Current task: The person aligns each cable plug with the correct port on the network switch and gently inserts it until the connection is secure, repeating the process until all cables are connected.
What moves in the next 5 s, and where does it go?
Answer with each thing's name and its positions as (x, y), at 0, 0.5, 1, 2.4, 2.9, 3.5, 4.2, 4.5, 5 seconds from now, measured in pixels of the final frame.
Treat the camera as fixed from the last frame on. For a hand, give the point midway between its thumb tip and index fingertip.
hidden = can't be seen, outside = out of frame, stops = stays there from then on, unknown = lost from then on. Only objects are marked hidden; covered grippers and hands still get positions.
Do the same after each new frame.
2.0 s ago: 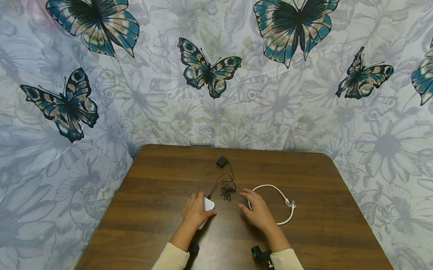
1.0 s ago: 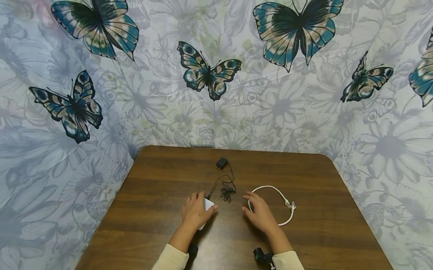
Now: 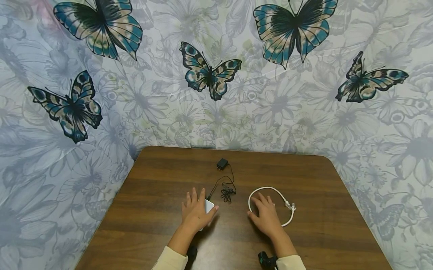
white ethernet cable: (249, 202) (249, 202) (249, 202) (250, 210) (252, 210) (250, 213) (246, 214) (244, 214) (242, 216)
right hand: (250, 207) (250, 211) (250, 219) (252, 216) (251, 211) (249, 214) (245, 214) (243, 215) (240, 217)

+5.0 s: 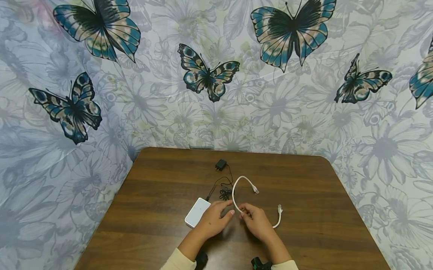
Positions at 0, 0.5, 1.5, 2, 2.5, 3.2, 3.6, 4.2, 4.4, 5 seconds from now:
white ethernet cable: (242, 212) (241, 214) (237, 218) (236, 219) (233, 221) (239, 231) (238, 233) (238, 235) (237, 233) (242, 235)
left hand: (234, 207) (234, 206) (230, 202) (227, 201) (230, 207) (235, 214) (237, 216) (238, 218) (238, 218) (233, 204)
right hand: (240, 215) (239, 217) (235, 221) (234, 222) (234, 216) (239, 193) (240, 192) (245, 185) (245, 185) (242, 191)

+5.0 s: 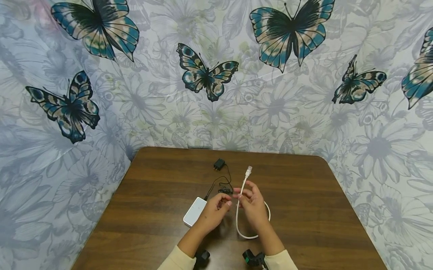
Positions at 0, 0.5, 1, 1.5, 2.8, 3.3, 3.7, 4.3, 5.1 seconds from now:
white ethernet cable: (241, 235) (244, 243) (267, 240) (267, 237) (263, 242) (260, 238) (263, 244) (272, 239) (278, 238)
left hand: (232, 203) (229, 197) (230, 193) (230, 193) (231, 202) (231, 203) (232, 202) (228, 203) (217, 202)
right hand: (240, 190) (234, 198) (229, 205) (228, 207) stops

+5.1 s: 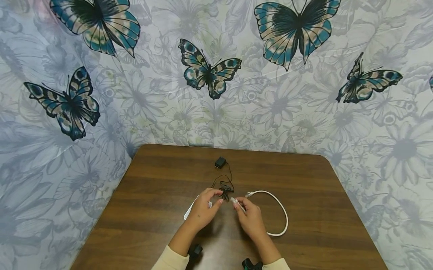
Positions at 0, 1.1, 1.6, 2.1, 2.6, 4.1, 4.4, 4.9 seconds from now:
white network switch: (192, 208) (192, 208) (192, 208) (203, 207) (203, 206) (208, 204) stops
left hand: (223, 198) (211, 196) (207, 199) (205, 204) (206, 206) (207, 203) (208, 201) (210, 201)
right hand: (234, 205) (233, 205) (234, 205) (232, 206) (232, 207) (231, 210) (230, 211) (228, 213)

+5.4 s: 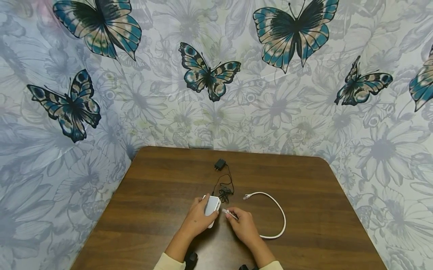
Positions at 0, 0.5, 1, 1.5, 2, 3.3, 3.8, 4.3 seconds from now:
white ethernet cable: (283, 230) (284, 229) (284, 229) (282, 227) (282, 227) (281, 224) (281, 222) (279, 220)

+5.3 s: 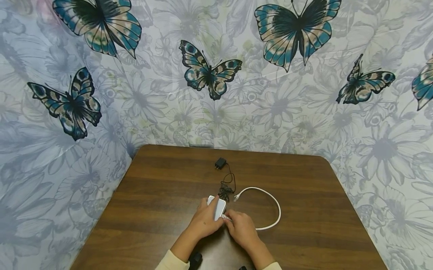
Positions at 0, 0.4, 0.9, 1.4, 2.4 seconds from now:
right hand: (224, 221) (225, 220) (223, 221) (222, 223) (236, 226)

